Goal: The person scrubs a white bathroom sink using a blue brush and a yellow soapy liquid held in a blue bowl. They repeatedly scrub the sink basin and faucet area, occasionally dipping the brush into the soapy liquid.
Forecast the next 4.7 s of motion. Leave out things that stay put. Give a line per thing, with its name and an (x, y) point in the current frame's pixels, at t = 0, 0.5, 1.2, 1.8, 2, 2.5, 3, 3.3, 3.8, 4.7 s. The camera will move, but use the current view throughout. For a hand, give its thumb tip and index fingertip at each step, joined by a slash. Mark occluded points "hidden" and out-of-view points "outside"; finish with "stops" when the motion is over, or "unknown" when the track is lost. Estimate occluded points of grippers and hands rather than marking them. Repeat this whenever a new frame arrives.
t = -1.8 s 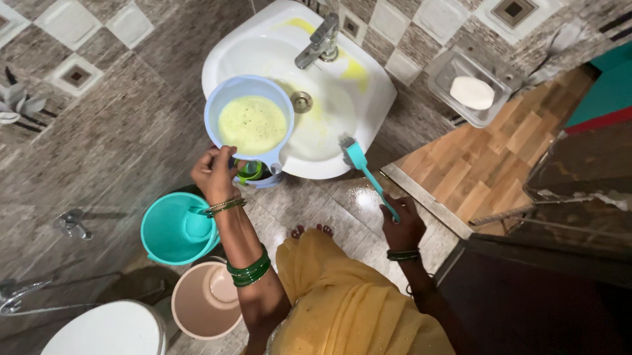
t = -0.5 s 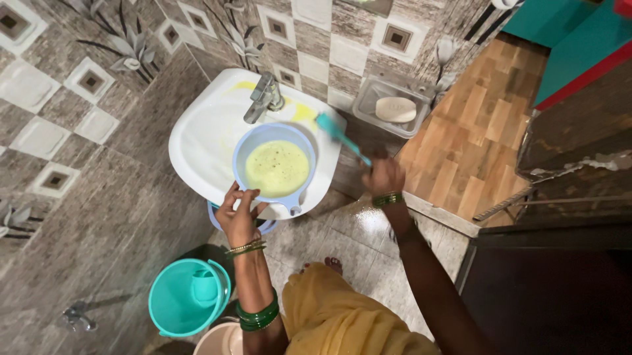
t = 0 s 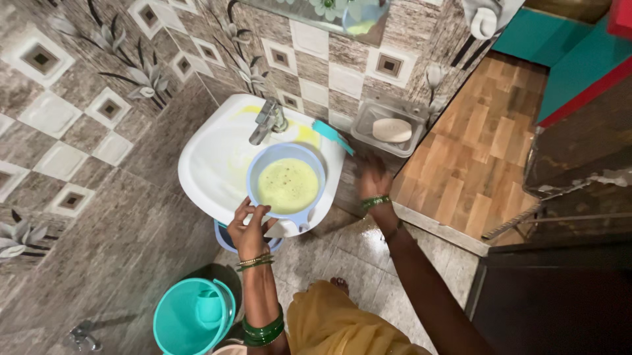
light blue plastic bowl with spout: (286, 180) (292, 182) (259, 193) (259, 193) (256, 191) (257, 191) (262, 192) (262, 191) (263, 188) (251, 189)
turquoise scrub brush: (340, 141) (345, 146) (315, 135) (318, 133) (325, 148) (328, 168) (332, 146) (317, 130) (328, 141) (328, 149)
left hand: (262, 205)/(264, 212) (267, 204)/(268, 211) (242, 221)/(241, 230) (244, 221)/(243, 229) (243, 219)/(243, 229) (246, 219)/(243, 227) (249, 219)/(249, 227) (250, 218)/(247, 226) (251, 217)/(248, 226) (241, 219)/(237, 227)
right hand: (359, 168)/(356, 155) (368, 178)/(364, 163) (333, 154)/(331, 148) (341, 152)/(335, 142) (343, 167)/(338, 157) (344, 190)/(343, 182) (354, 168)/(349, 159) (337, 143)/(336, 136) (345, 161)/(349, 152) (348, 167)/(347, 162)

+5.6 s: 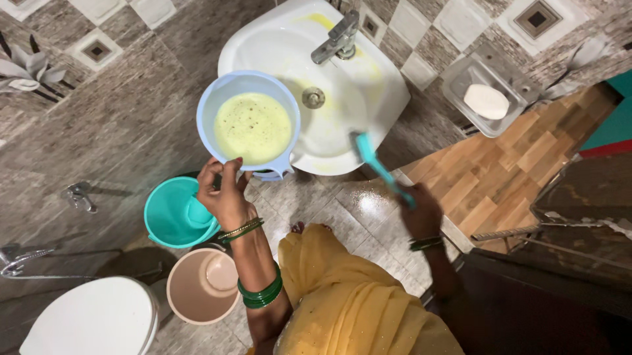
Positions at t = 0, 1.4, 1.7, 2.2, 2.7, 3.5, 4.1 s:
light blue plastic bowl with spout: (249, 120) (213, 165) (215, 169) (268, 149) (318, 140) (230, 149) (190, 129)
turquoise scrub brush: (379, 169) (326, 184) (288, 157) (393, 162) (404, 166) (312, 154) (233, 77)
left hand: (234, 162)/(229, 169) (206, 206)/(207, 213) (207, 207)/(207, 217) (250, 186)/(245, 191) (294, 172)/(289, 180) (220, 187)/(217, 198) (178, 165)/(176, 172)
right hand: (397, 194)/(398, 184) (356, 203)/(348, 190) (321, 181)/(308, 164) (415, 189)/(412, 178) (413, 194)/(418, 182) (340, 166)/(329, 154) (265, 87)/(256, 81)

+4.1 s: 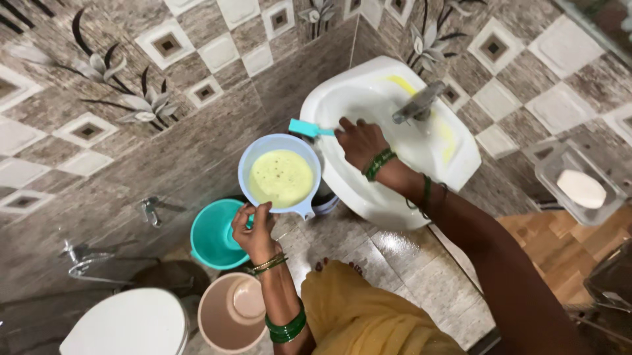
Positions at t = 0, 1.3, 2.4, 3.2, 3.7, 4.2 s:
light blue plastic bowl with spout: (279, 174) (290, 137) (312, 134) stops
turquoise scrub brush: (322, 131) (326, 72) hidden (390, 71) (350, 110) (381, 135)
left hand: (264, 205)/(261, 211) (269, 166)/(265, 170) (297, 156)/(288, 162) (296, 157)/(290, 166) (291, 155)/(287, 165) (295, 161)/(290, 169)
right hand: (350, 142)/(342, 136) (360, 86)/(351, 79) (398, 91)/(402, 81) (398, 92)/(401, 87) (371, 133)/(369, 122) (391, 158)/(390, 152)

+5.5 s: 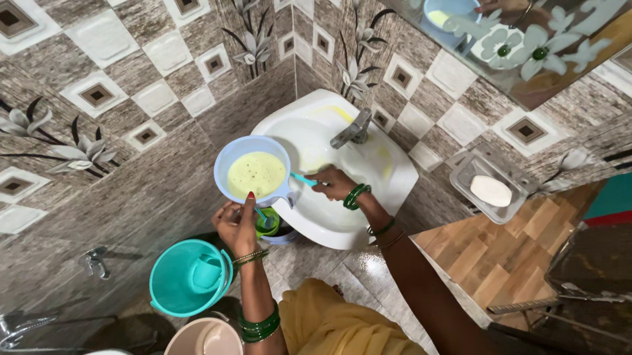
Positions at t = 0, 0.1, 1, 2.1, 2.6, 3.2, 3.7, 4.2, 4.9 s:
light blue plastic bowl with spout: (253, 172) (255, 170) (260, 167) (262, 166) (263, 167) (266, 170) stops
turquoise scrub brush: (303, 179) (306, 179) (309, 151) (343, 167) (318, 200) (320, 163) (315, 185) (309, 194) (312, 202)
right hand: (314, 188)/(305, 176) (313, 187)/(303, 170) (321, 173)/(316, 161) (351, 191)/(348, 178) (331, 217)/(328, 212) (323, 178)/(327, 169) (317, 193)/(319, 185) (326, 202)/(324, 195) (326, 218)/(324, 209)

